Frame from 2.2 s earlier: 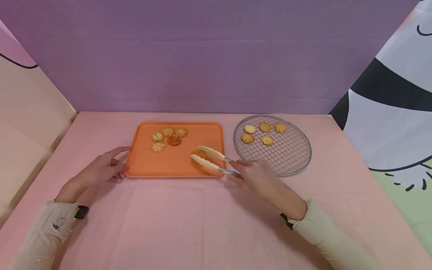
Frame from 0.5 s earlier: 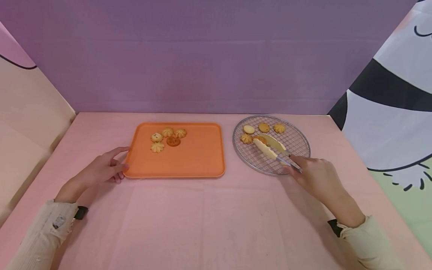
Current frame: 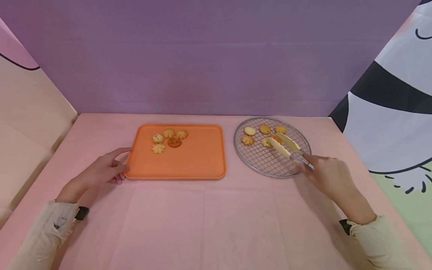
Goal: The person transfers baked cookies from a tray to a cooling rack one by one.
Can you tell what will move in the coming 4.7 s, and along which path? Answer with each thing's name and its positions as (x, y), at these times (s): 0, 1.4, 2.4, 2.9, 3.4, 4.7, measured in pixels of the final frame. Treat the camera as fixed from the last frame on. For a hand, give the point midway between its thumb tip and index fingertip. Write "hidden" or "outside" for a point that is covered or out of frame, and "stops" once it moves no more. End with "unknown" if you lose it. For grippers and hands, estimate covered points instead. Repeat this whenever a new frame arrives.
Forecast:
metal tongs with cream tips: (292, 151) (296, 149) (243, 148) (227, 146) (219, 142) (193, 147)
golden pretzel-shaped cookie: (276, 140) (285, 141) stops
right hand: (306, 162) (309, 158) (258, 153) (242, 149) (235, 147) (209, 150)

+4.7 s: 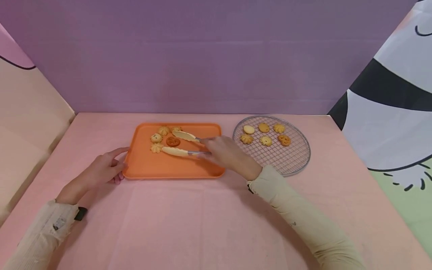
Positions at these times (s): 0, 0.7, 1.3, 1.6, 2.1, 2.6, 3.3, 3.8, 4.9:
metal tongs with cream tips: (191, 146) (191, 147) (190, 147) (191, 147) (195, 146) (197, 147) (209, 152) (223, 153) (268, 157)
brown pretzel-shaped cookie: (173, 142) (173, 141) (173, 141) (174, 141) (177, 140) (179, 140) (190, 144) (205, 144) (250, 145)
right hand: (207, 149) (208, 153) (205, 152) (205, 153) (210, 151) (214, 152) (226, 157) (240, 161) (284, 167)

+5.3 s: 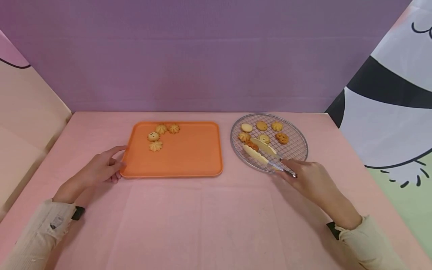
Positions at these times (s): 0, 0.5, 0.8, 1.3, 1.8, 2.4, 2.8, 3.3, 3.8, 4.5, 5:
metal tongs with cream tips: (270, 158) (267, 160) (267, 160) (264, 160) (253, 159) (229, 159) (213, 158) (194, 157) (183, 155) (174, 152) (175, 151)
right hand: (285, 168) (284, 170) (284, 170) (281, 170) (268, 167) (245, 164) (230, 162) (210, 159) (200, 160) (191, 157) (193, 156)

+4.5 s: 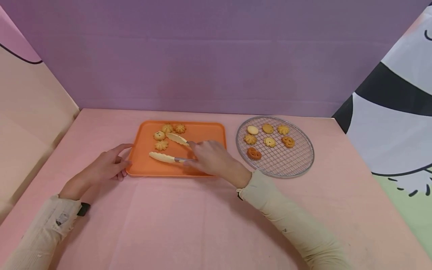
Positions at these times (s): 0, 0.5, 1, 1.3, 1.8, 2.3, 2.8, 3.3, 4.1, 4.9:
metal tongs with cream tips: (180, 151) (182, 150) (183, 151) (187, 150) (200, 151) (217, 153) (232, 155) (254, 158) (293, 162) (299, 171)
flower-shaped butter cookie: (161, 146) (161, 146) (164, 144) (167, 143) (179, 143) (194, 143) (210, 144) (231, 143) (270, 144) (275, 156)
right hand: (197, 157) (199, 156) (197, 154) (201, 153) (216, 154) (234, 158) (249, 162) (271, 166) (306, 172) (313, 179)

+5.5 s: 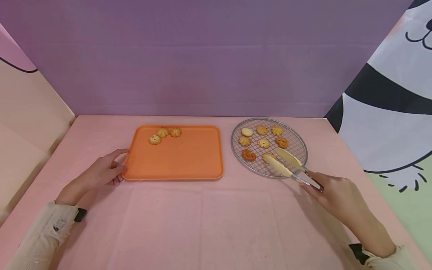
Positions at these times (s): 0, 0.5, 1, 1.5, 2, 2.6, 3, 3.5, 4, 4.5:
metal tongs with cream tips: (295, 171) (276, 165) (250, 159) (225, 153) (208, 147) (199, 144) (195, 144) (190, 142) stops
flower-shaped butter cookie: (175, 132) (175, 132) (175, 132) (175, 132) (175, 132) (175, 132) (175, 132) (175, 132) (171, 138) (170, 139)
right hand: (308, 180) (291, 172) (267, 165) (242, 159) (222, 149) (214, 147) (211, 148) (206, 147) stops

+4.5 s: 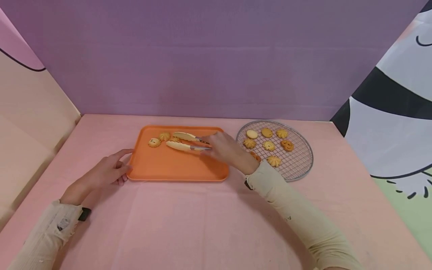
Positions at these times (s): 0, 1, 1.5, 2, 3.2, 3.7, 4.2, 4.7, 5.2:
metal tongs with cream tips: (194, 143) (206, 148) (219, 153) (237, 155) (288, 160) (309, 168) (315, 174) (317, 175) (310, 173)
flower-shaped butter cookie: (175, 140) (186, 144) (198, 148) (215, 147) (265, 146) (284, 152) (291, 159) (291, 160) (291, 162)
right hand: (209, 146) (222, 152) (236, 157) (253, 161) (301, 167) (322, 175) (328, 181) (329, 183) (323, 181)

